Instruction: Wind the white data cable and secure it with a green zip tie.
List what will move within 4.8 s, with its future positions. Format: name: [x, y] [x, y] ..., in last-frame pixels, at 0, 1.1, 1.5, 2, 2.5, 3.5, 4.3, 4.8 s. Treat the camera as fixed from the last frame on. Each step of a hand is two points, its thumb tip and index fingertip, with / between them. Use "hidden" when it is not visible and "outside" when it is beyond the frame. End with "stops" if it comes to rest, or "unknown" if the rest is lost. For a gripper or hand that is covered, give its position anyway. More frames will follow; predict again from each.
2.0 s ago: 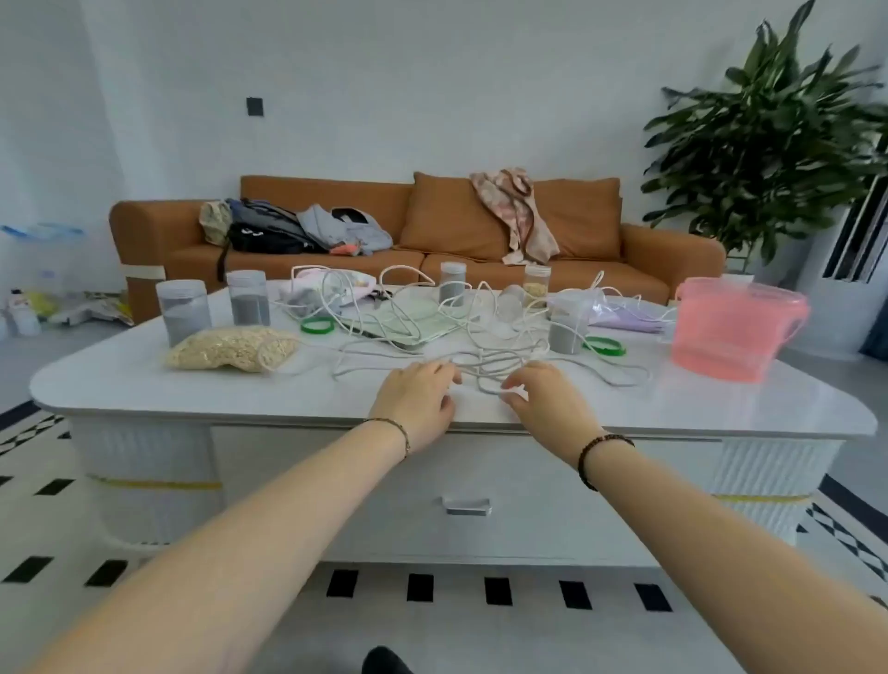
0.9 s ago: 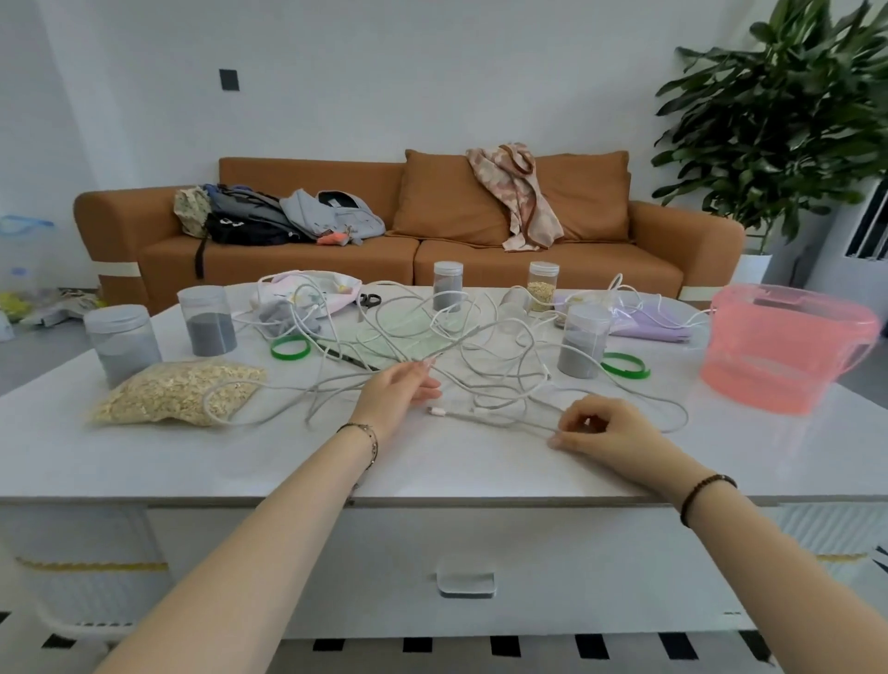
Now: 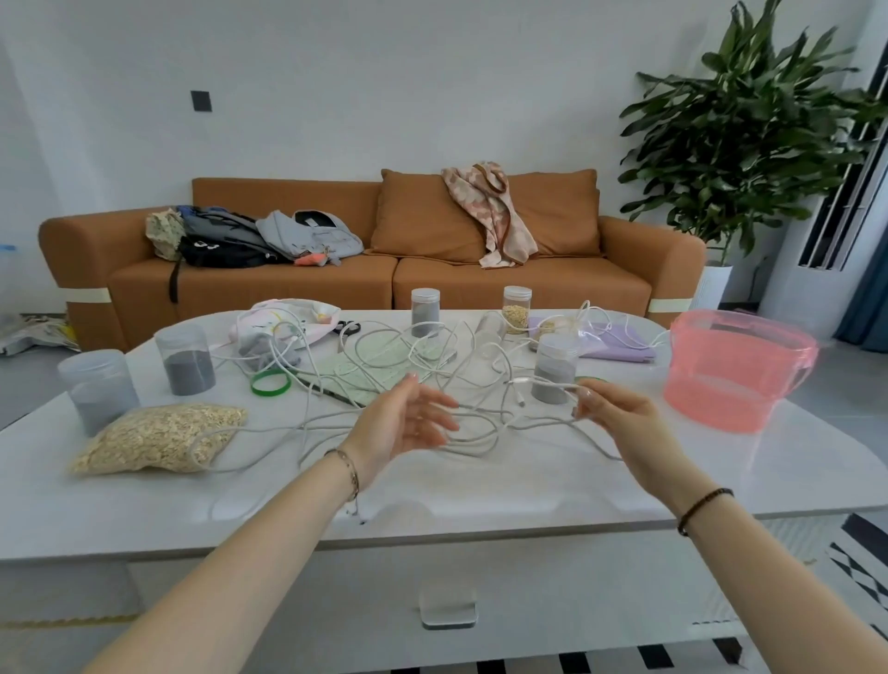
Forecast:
white data cable: [506, 403] [427, 346] [430, 384] [432, 350] [422, 335] [415, 318] [378, 303] [387, 308]
left hand: [415, 372]/[456, 411] [418, 319]/[447, 353] [401, 332]/[420, 352] [423, 325]/[435, 345] [436, 318]/[430, 332] [435, 299]/[436, 316] [357, 279]/[380, 291] [399, 287]/[408, 305]
right hand: [577, 394]/[568, 390] [482, 350]/[480, 369] [461, 410]/[489, 430] [468, 339]/[511, 352] [468, 290]/[492, 326] [447, 316]/[454, 332] [445, 335]/[464, 352] [458, 320]/[474, 329]

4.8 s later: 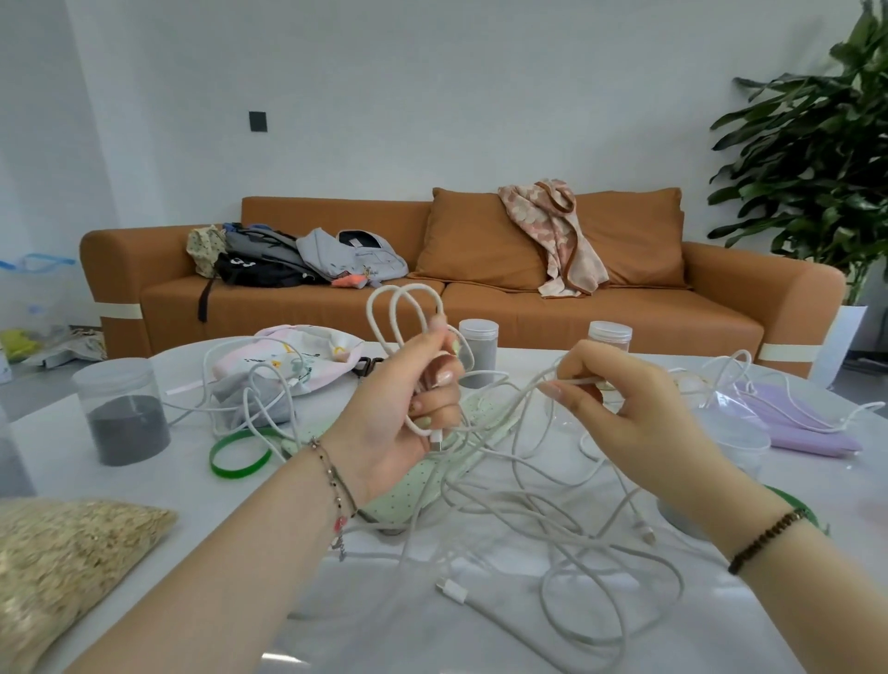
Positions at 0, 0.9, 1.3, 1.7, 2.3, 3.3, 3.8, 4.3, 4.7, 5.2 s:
white data cable: [416, 354] [463, 381] [397, 340] [422, 353] [456, 358] [322, 336] [371, 338] [406, 349] [459, 390] [477, 420]
left hand: [440, 318]/[454, 352] [502, 369]/[483, 397] [404, 297]/[419, 327] [447, 317]/[435, 358] [498, 349]/[499, 363] [287, 293]/[341, 300] [355, 283]/[392, 329] [430, 320]/[441, 340] [501, 374]/[520, 403] [538, 450]/[517, 440]
right hand: [544, 383]/[575, 402] [552, 391]/[583, 397] [579, 351]/[600, 386] [590, 331]/[575, 352] [519, 409]/[534, 428] [546, 389]/[612, 432] [533, 487]/[535, 459] [567, 365]/[572, 374] [539, 392]/[538, 402] [531, 398]/[538, 404]

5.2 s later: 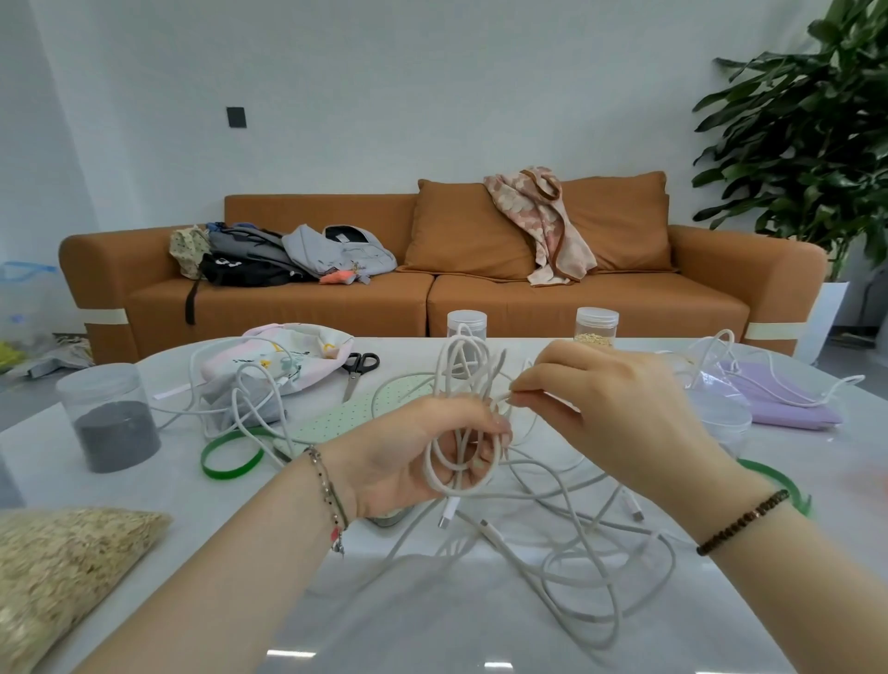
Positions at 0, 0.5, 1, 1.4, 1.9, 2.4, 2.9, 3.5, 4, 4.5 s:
white data cable: [463, 410] [446, 382] [411, 366] [418, 367] [396, 349] [403, 350] [399, 349] [312, 342] [411, 372] [453, 417]
left hand: [524, 437]/[503, 428] [484, 365]/[481, 382] [431, 316]/[439, 369] [428, 320]/[436, 372] [420, 319]/[443, 328] [442, 323]/[436, 340] [439, 314]/[431, 335] [297, 293]/[323, 324] [432, 328]/[439, 367] [489, 391]/[496, 404]
right hand: [516, 385]/[524, 391] [524, 372]/[563, 396] [538, 346]/[527, 362] [529, 353]/[527, 382] [504, 381]/[516, 409] [478, 432]/[508, 455] [484, 414]/[524, 445] [494, 399]/[533, 442] [504, 386]/[521, 415] [495, 402]/[541, 383]

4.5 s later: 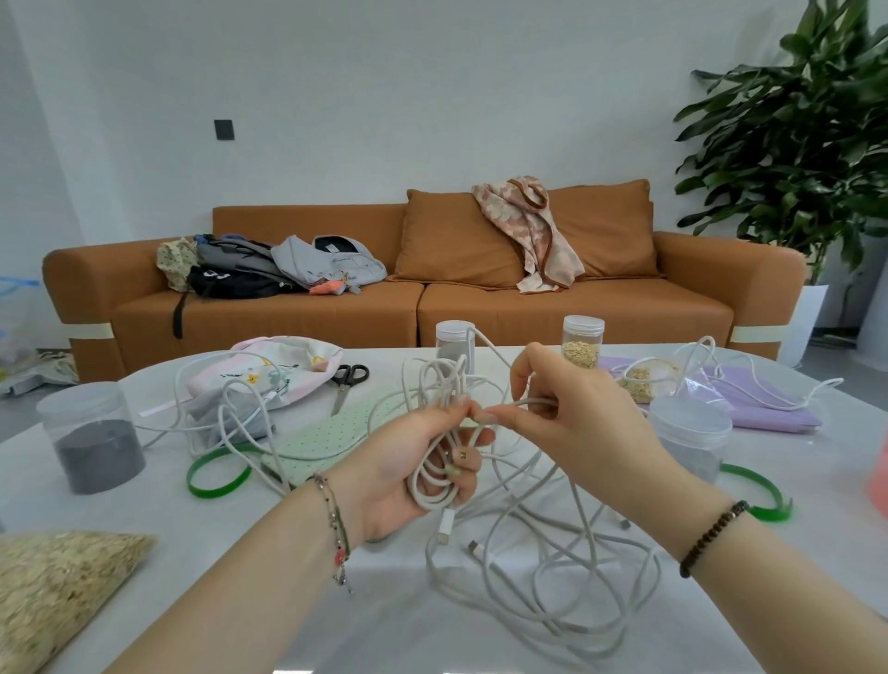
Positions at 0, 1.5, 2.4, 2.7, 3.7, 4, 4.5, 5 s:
white data cable: [438, 431] [425, 393] [334, 371] [287, 371] [417, 412] [431, 428] [438, 438] [362, 383]
left hand: [475, 403]/[482, 416] [487, 387]/[466, 398] [280, 321]/[334, 354] [236, 328]/[287, 344] [443, 366]/[452, 404] [461, 387]/[472, 424] [480, 398]/[489, 437] [370, 334]/[381, 369]
right hand: [480, 415]/[525, 395] [481, 399]/[520, 437] [467, 462]/[503, 495] [487, 443]/[523, 485] [484, 413]/[503, 426] [482, 412]/[502, 423] [485, 406]/[552, 414] [511, 368]/[534, 399]

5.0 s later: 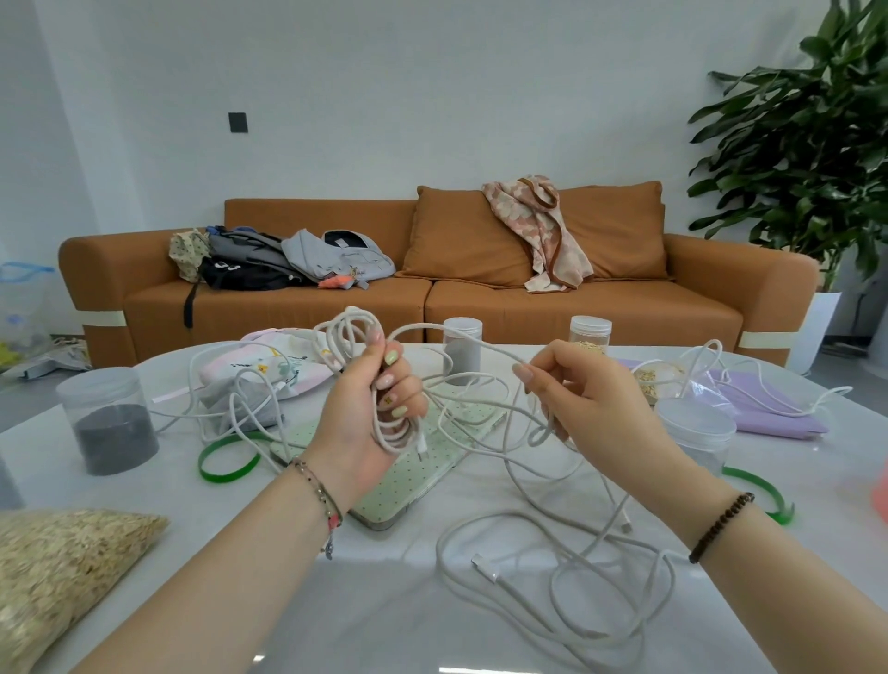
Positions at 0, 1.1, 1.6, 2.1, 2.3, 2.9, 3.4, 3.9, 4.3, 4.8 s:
white data cable: [372, 375] [406, 379] [362, 364] [395, 374] [413, 393] [408, 401] [371, 382] [423, 398] [422, 402] [409, 388]
left hand: [381, 328]/[391, 362] [405, 334]/[434, 371] [322, 321]/[382, 335] [428, 344]/[418, 369] [443, 351]/[437, 389] [438, 374]/[441, 408] [383, 341]/[396, 374] [460, 370]/[457, 395] [444, 354]/[454, 403] [426, 346]/[448, 376]
right hand: [519, 365]/[540, 397] [470, 425]/[501, 442] [459, 462]/[465, 487] [466, 444]/[495, 456] [469, 439]/[497, 447] [492, 445]/[549, 452] [511, 393]/[513, 418] [522, 372]/[516, 398] [511, 378]/[504, 389] [487, 401]/[494, 410]

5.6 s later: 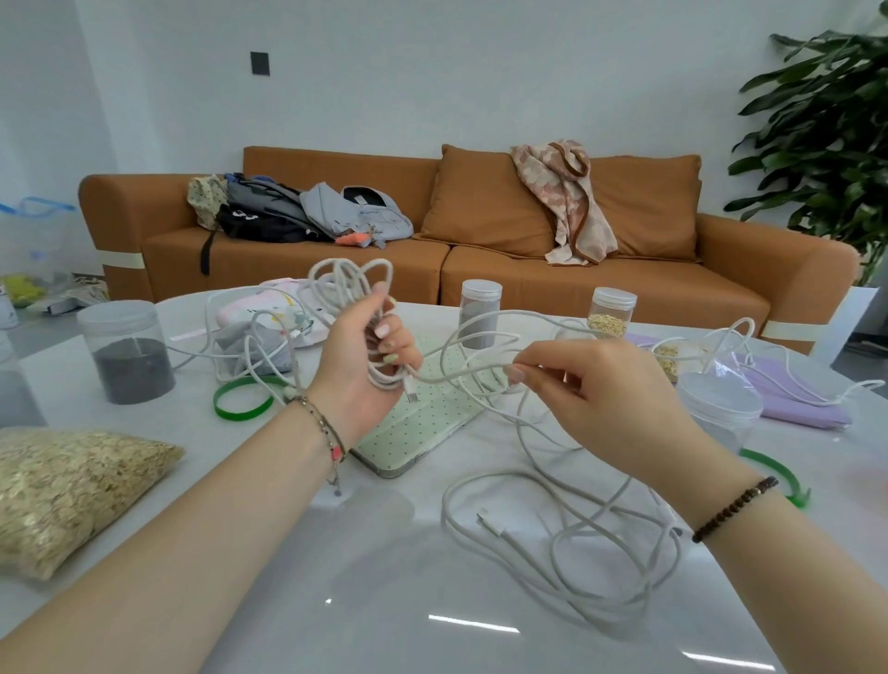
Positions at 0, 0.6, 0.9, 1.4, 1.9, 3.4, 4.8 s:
white data cable: [365, 320] [468, 380] [442, 346] [476, 375] [426, 325] [371, 309] [489, 374]
left hand: [389, 285]/[386, 311] [494, 421]/[497, 397] [478, 348]/[487, 342] [523, 399]/[513, 405] [436, 274]/[460, 321] [390, 269]/[394, 298] [551, 401]/[530, 409]
right hand: [514, 360]/[520, 382] [503, 373]/[561, 400] [526, 336]/[573, 380] [555, 306]/[576, 353] [558, 313]/[562, 360] [514, 373]/[530, 389] [558, 332]/[550, 337]

